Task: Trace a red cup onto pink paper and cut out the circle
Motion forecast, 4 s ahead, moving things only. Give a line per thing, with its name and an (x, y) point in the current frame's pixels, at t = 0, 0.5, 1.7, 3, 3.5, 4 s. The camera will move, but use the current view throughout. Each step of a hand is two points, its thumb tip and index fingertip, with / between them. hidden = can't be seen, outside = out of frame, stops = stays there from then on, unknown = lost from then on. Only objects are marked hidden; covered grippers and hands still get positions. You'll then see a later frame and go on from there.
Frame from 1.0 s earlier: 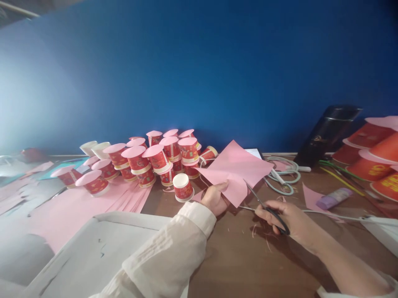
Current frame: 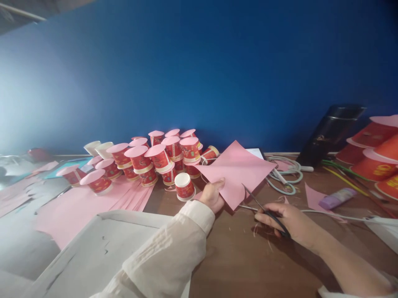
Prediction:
pink paper sheet: (236, 171) (239, 172) (241, 174) (243, 175) (246, 176) (248, 177)
left hand: (226, 178)/(226, 175) (229, 178)/(227, 174) (230, 178)/(230, 176) (231, 179)/(232, 179) (235, 182)/(234, 180) (235, 183)/(235, 182)

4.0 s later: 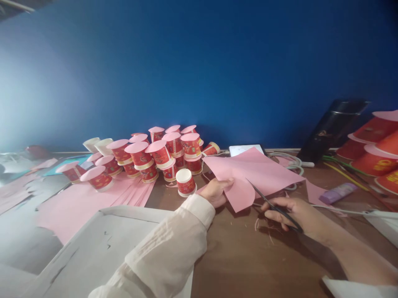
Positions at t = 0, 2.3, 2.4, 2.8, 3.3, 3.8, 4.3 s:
pink paper sheet: (250, 172) (257, 176) (258, 174) (253, 168) (254, 170) (255, 170) (260, 170)
black-handled scissors: (275, 208) (279, 210) (276, 204) (269, 205) stops
left hand: (237, 179)/(236, 177) (237, 180)/(239, 179) (235, 174)/(239, 175) (245, 175)/(242, 175) (242, 176)/(239, 175) (243, 177)/(240, 177) (245, 181)/(248, 182)
right hand: (262, 211)/(262, 211) (267, 212)/(270, 212) (264, 208)/(264, 209) (256, 206)/(256, 205) (256, 206)/(262, 204) (255, 208)/(272, 206) (254, 206)/(269, 204)

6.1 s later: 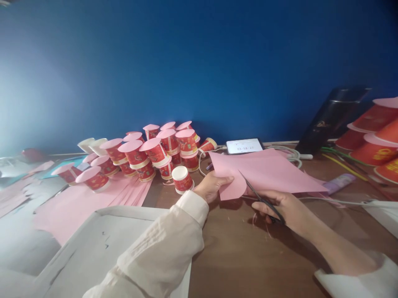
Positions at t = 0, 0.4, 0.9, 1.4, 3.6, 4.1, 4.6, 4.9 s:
left hand: (237, 178)/(235, 174) (237, 179)/(235, 174) (238, 180)/(235, 174) (236, 179)/(235, 174) (239, 182)/(238, 177) (237, 173)/(235, 174) (233, 169)/(230, 171) (234, 171)/(231, 171)
right hand: (251, 204)/(245, 196) (253, 202)/(251, 210) (253, 201)/(246, 194) (253, 201)/(251, 204) unknown

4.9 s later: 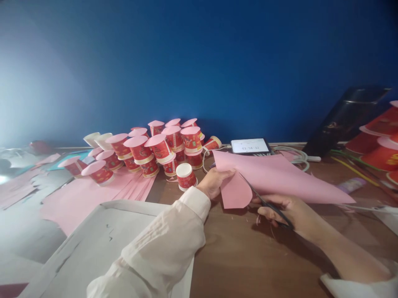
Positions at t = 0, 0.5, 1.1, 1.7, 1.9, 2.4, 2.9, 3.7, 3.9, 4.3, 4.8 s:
pink paper sheet: (272, 178) (280, 179) (276, 179) (277, 182) (278, 182) (279, 183) (275, 181) (291, 170) (299, 165) (339, 171) (312, 184)
black-handled scissors: (267, 204) (270, 206) (271, 209) (270, 209) (270, 209) (272, 210) (275, 211) (275, 212) (271, 217) (277, 194) (278, 194)
left hand: (240, 170)/(236, 170) (241, 171)/(236, 172) (242, 173)/(238, 172) (241, 174)/(238, 172) (241, 174)/(238, 172) (243, 176)/(239, 174) (245, 178)/(242, 174) (254, 177)/(254, 171) (254, 186)/(256, 172) (247, 157)/(251, 152) (255, 173)/(260, 176)
right hand: (257, 208)/(248, 203) (260, 209)/(252, 208) (258, 211)/(251, 208) (259, 211)/(254, 211) (259, 211)/(254, 212) (263, 214)/(255, 212) (265, 219)/(255, 213) (266, 221)/(260, 205) (261, 220)/(256, 203) (263, 194)/(261, 191) (262, 193)/(258, 194)

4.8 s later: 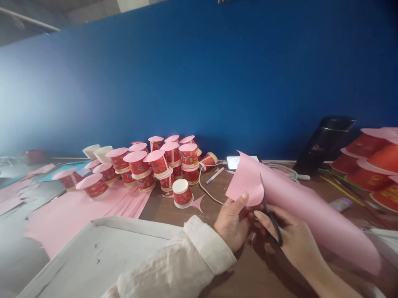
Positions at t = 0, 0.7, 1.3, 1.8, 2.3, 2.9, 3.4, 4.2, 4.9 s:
pink paper sheet: (298, 204) (276, 200) (258, 200) (256, 222) (247, 233) (255, 227) (257, 231) (247, 226) (278, 235)
black-handled scissors: (269, 214) (264, 219) (294, 240) (274, 234) (257, 234) (250, 235) (250, 242) (253, 226) (264, 219)
left hand: (247, 192)/(253, 195) (238, 184)/(235, 192) (229, 178)/(230, 176) (241, 183)/(239, 177) (238, 185)/(227, 196) (234, 182)/(229, 193) (231, 196)/(233, 203) (227, 176)/(225, 186) (243, 184)/(242, 185)
right hand: (255, 212)/(252, 213) (252, 219)/(247, 217) (305, 255)/(273, 245) (267, 240)/(252, 233) (245, 240)/(240, 227) (238, 240)/(232, 230) (238, 240)/(237, 235) (249, 222)/(234, 224) (260, 213)/(251, 228)

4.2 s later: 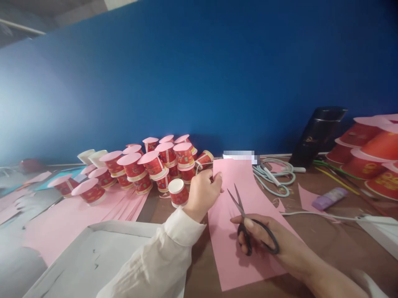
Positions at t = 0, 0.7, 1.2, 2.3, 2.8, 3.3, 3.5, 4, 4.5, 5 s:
pink paper sheet: (243, 222) (273, 229) (278, 225) (281, 224) (287, 217) (288, 213) (288, 213) (287, 212) (281, 212) (277, 208)
black-handled scissors: (248, 222) (258, 214) (264, 209) (264, 208) (264, 208) (263, 208) (263, 208) (263, 208) (258, 211) (257, 213)
left hand: (221, 173)/(220, 183) (237, 180)/(236, 182) (240, 184)/(238, 185) (242, 187)/(240, 188) (242, 186)/(240, 189) (243, 186)/(240, 188) (242, 186)/(240, 188) (239, 186)/(237, 186) (244, 186)/(241, 188) (238, 186)/(238, 190)
right hand: (244, 217)/(231, 220) (253, 208)/(246, 224) (260, 203)/(253, 220) (259, 199)/(259, 223) (257, 200)/(259, 223) (257, 201)/(259, 223) (257, 202)/(260, 223) (255, 204)/(256, 222) (250, 207)/(252, 222) (249, 208)/(256, 227)

